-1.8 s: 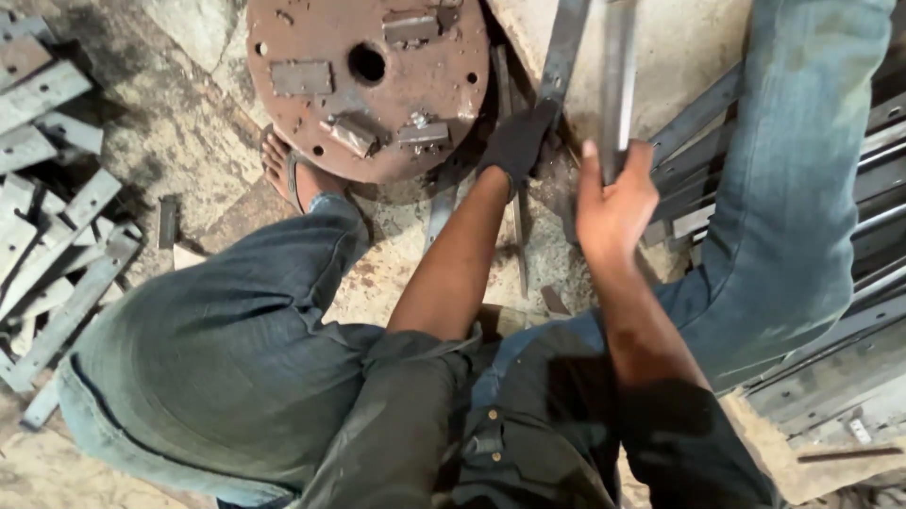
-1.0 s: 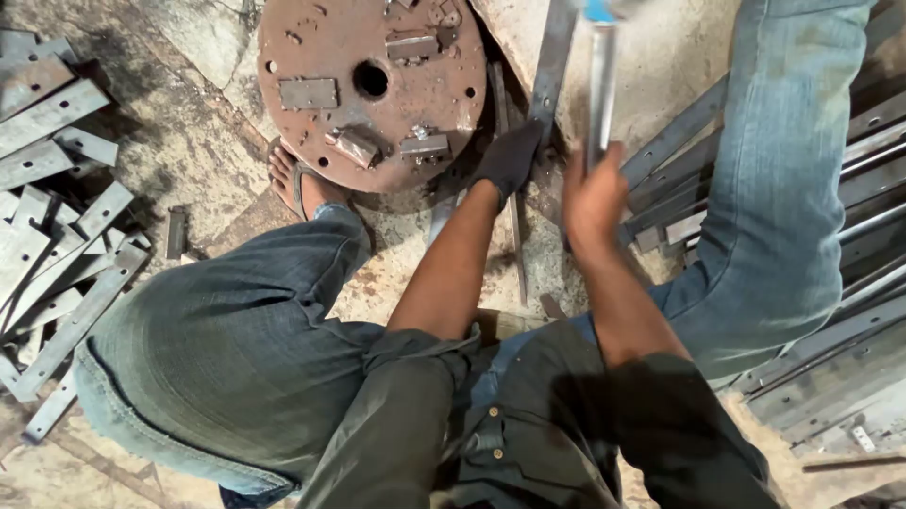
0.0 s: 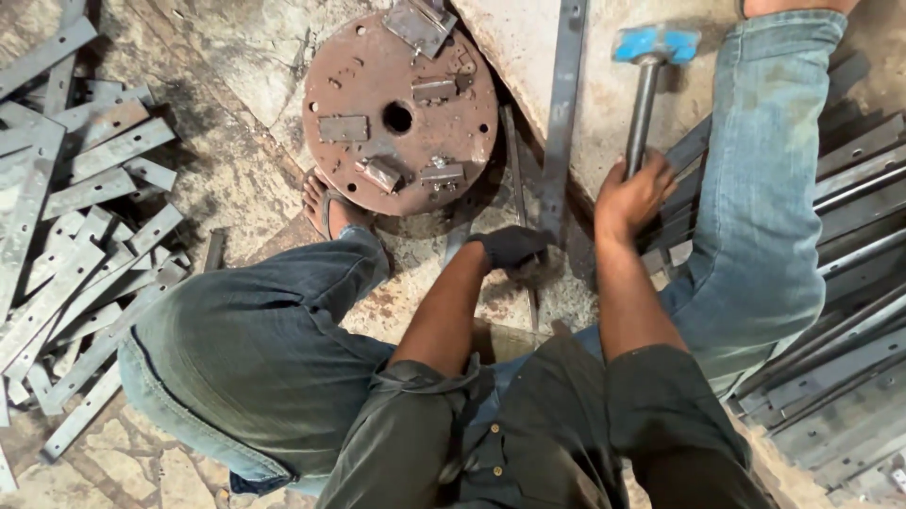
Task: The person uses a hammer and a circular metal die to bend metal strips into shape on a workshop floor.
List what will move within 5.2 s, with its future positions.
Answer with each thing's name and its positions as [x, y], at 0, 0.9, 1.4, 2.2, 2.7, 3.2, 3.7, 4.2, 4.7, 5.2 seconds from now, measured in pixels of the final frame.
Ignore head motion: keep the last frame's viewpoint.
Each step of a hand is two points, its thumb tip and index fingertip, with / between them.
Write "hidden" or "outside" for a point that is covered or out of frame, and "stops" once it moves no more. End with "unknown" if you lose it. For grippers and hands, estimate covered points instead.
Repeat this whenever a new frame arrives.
blue-headed hammer with steel handle: [643, 110] [681, 89] stops
flat slotted steel strip: [565, 85] [614, 120] [587, 101] [632, 95] [636, 96] [640, 95] [641, 94] [692, 73] [637, 82] [644, 95]
narrow straight steel bar: [520, 205] [517, 204] [522, 205] [601, 140] [606, 144] [608, 142] [612, 141] [615, 90] [612, 128] [617, 141]
left hand: [554, 236]/[543, 265] [537, 234]/[515, 229] [526, 237]/[521, 232] [594, 111]/[604, 98] [599, 113]/[611, 100] [602, 113]/[613, 106] [603, 120]/[612, 114] [598, 102]/[616, 100] [600, 111]/[607, 106] [607, 121]/[615, 117]
right hand: [618, 157]/[645, 150] [594, 164]/[600, 169] [573, 165]/[582, 153] [607, 151]/[649, 111] [611, 147]/[654, 104] [618, 145]/[641, 110] [619, 146]/[633, 116] [675, 155]/[633, 138] [614, 155]/[640, 119] [623, 148]/[649, 110]

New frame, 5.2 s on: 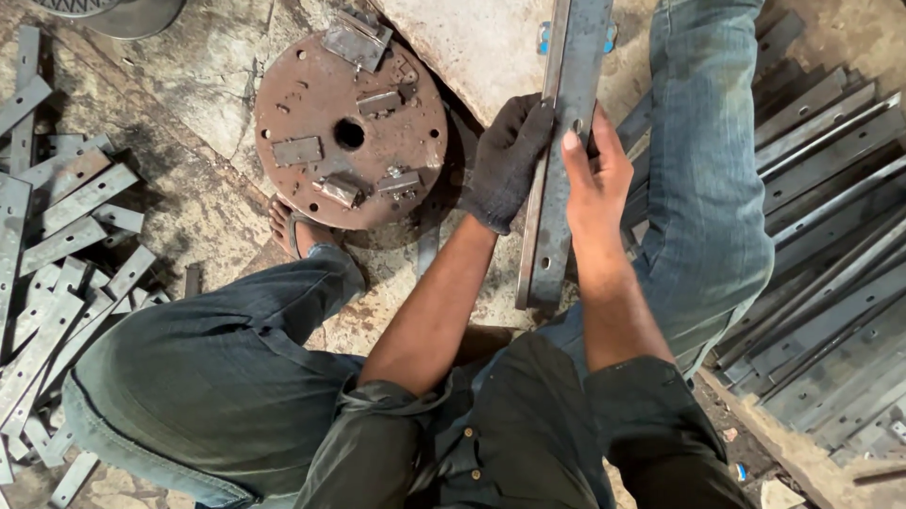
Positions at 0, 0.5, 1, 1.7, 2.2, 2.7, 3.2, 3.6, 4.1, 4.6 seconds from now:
flat slotted steel strip: [579, 82] [580, 83] [588, 81] [606, 98] [581, 89] [581, 94] [584, 92] stops
narrow straight steel bar: [544, 130] [560, 129] [566, 126] [539, 136] [533, 140] [540, 137] [541, 134] [553, 131] [564, 126] [564, 129]
right hand: [567, 136]/[587, 96] [569, 136]/[590, 96] [576, 131]/[598, 90] [624, 126]/[585, 103] [573, 138]/[588, 98] [573, 137]/[593, 100] [575, 133]/[591, 95] stops

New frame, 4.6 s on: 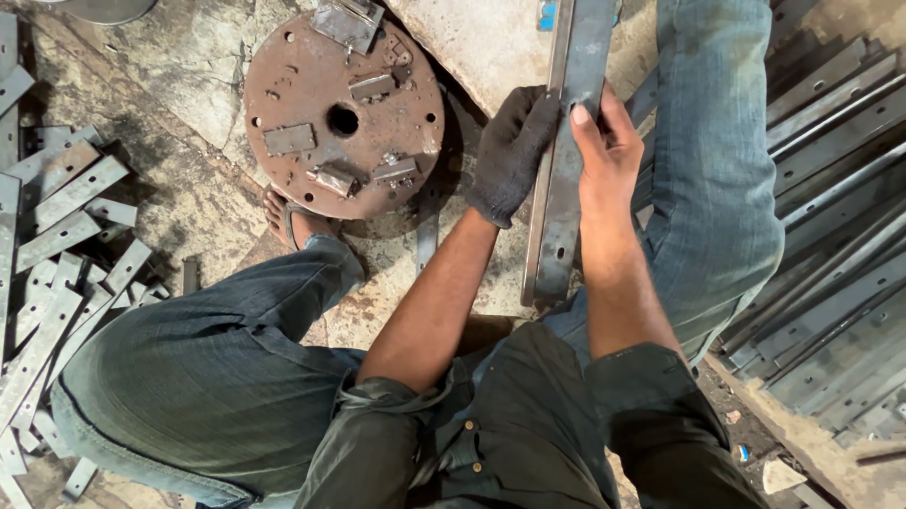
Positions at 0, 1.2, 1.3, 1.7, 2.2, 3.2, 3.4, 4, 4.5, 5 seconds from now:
blue-headed hammer with steel handle: [549, 18] [549, 18] [549, 18] [549, 18] [549, 18] [494, 61] [464, 77] [202, 133] [187, 129] [101, 152]
flat slotted steel strip: [586, 71] [526, 82] [520, 81] [479, 79] [407, 84] [388, 68] [382, 63] [377, 64] [388, 70] [381, 64]
narrow straight steel bar: [548, 124] [444, 142] [418, 147] [378, 178] [340, 193] stops
left hand: [551, 100]/[558, 105] [490, 123]/[494, 127] [477, 152]/[473, 155] [460, 200]/[454, 200] [416, 175]/[435, 182] [422, 173]/[427, 177] [417, 170]/[426, 176] [414, 168]/[427, 180] [418, 179]/[427, 187] [420, 188]/[424, 193]
right hand: [577, 112]/[593, 75] [522, 116]/[535, 81] [517, 117]/[531, 81] [481, 128]/[489, 94] [412, 114]/[417, 86] [561, 85]/[585, 67] [556, 95]/[566, 96] [440, 130]/[470, 141] [445, 124]/[469, 120] [438, 120]/[459, 110]

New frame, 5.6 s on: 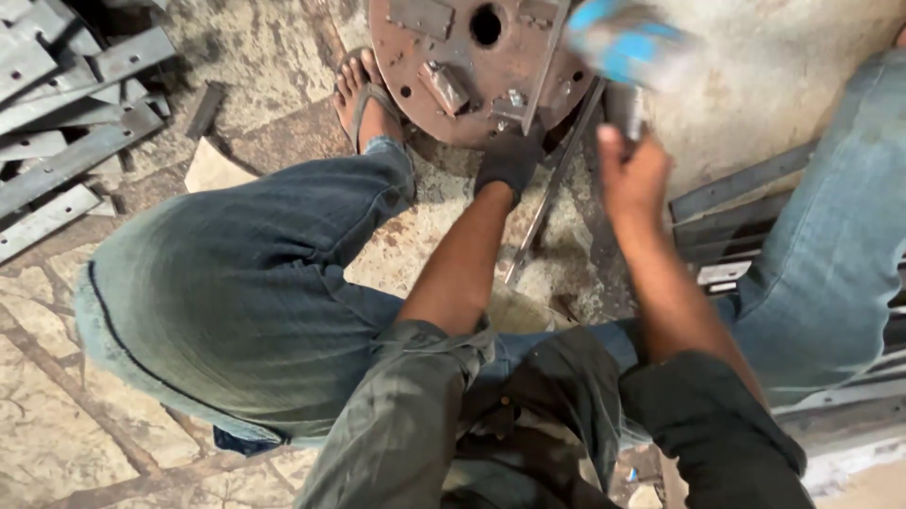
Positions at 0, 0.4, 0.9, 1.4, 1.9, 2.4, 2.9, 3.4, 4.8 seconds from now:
blue-headed hammer with steel handle: [626, 105] [645, 128] [591, 150] [608, 126] [611, 98] [610, 81] [618, 99] [618, 147] [663, 105]
left hand: [538, 122]/[532, 138] [541, 136]/[525, 150] [529, 134]/[519, 143] [528, 140]/[520, 148] [520, 160]/[515, 161] [524, 175]/[516, 177] [533, 148]/[526, 154] [532, 126]/[522, 133] [517, 181]/[510, 169]
right hand: [608, 132]/[629, 127] [618, 156]/[632, 158] [583, 180]/[602, 188] [597, 162]/[608, 183] [598, 129]/[609, 151] [595, 114]/[606, 140] [602, 131]/[611, 144] [594, 167]/[614, 163] [644, 132]/[648, 157]

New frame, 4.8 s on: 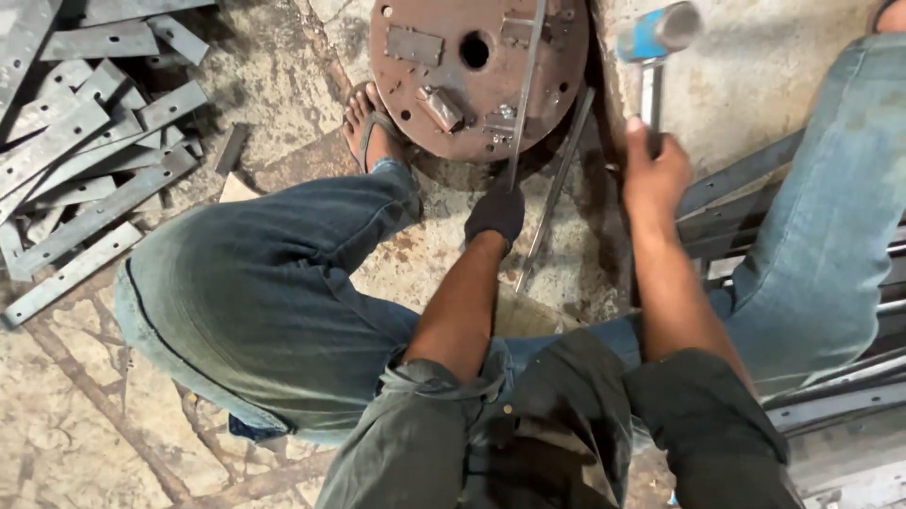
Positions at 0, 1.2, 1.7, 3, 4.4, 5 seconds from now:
blue-headed hammer with steel handle: [650, 93] [737, 131] stops
flat slotted steel strip: [537, 35] [680, 101] [715, 134] [696, 112] [709, 112] [710, 112]
narrow straight steel bar: [556, 188] [545, 196] [570, 197] [663, 152] [678, 154] [678, 151]
left hand: [517, 182]/[511, 172] [549, 230]/[526, 210] [560, 224]/[548, 207] [670, 99]/[674, 87] [683, 99]/[684, 92] [680, 99]/[685, 93]
right hand: [633, 121]/[642, 145] [660, 156]/[652, 168] [684, 184]/[684, 185] [662, 177]/[663, 174] [673, 174]/[675, 167] [672, 174]/[676, 165]

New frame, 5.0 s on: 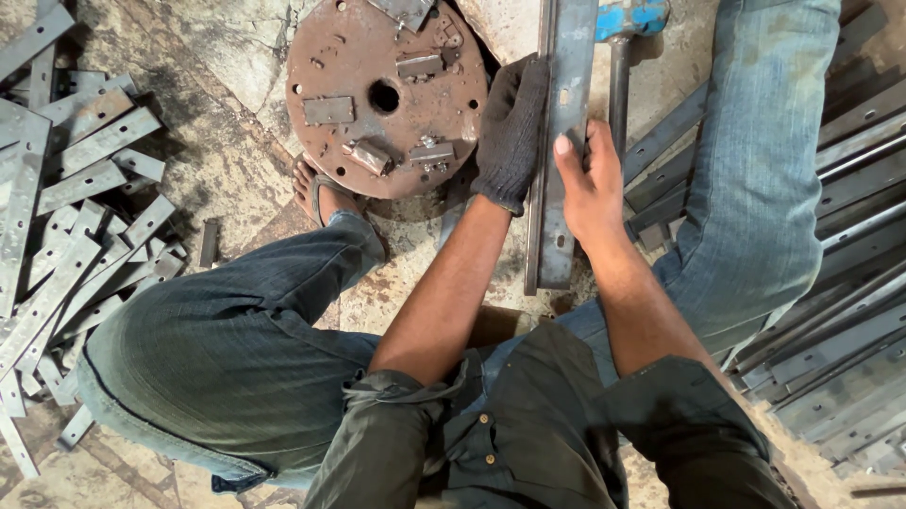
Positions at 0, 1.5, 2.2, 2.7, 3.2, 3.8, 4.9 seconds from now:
flat slotted steel strip: [571, 73] [590, 61] [593, 63] [592, 75] [591, 85] [586, 87] [448, 101]
narrow straight steel bar: [541, 120] [547, 112] [555, 116] [553, 128] [558, 137] [543, 178] [500, 227]
left hand: [538, 72]/[548, 64] [545, 65]/[555, 53] [555, 71]/[562, 64] [557, 76]/[563, 65] [557, 73]/[563, 77] [546, 83]/[544, 86] [479, 175]/[480, 182]
right hand: [560, 140]/[565, 130] [576, 132]/[596, 105] [577, 130]/[598, 101] [577, 132]/[597, 99] [578, 129]/[599, 98] [579, 130]/[597, 98] [455, 107]/[454, 82]

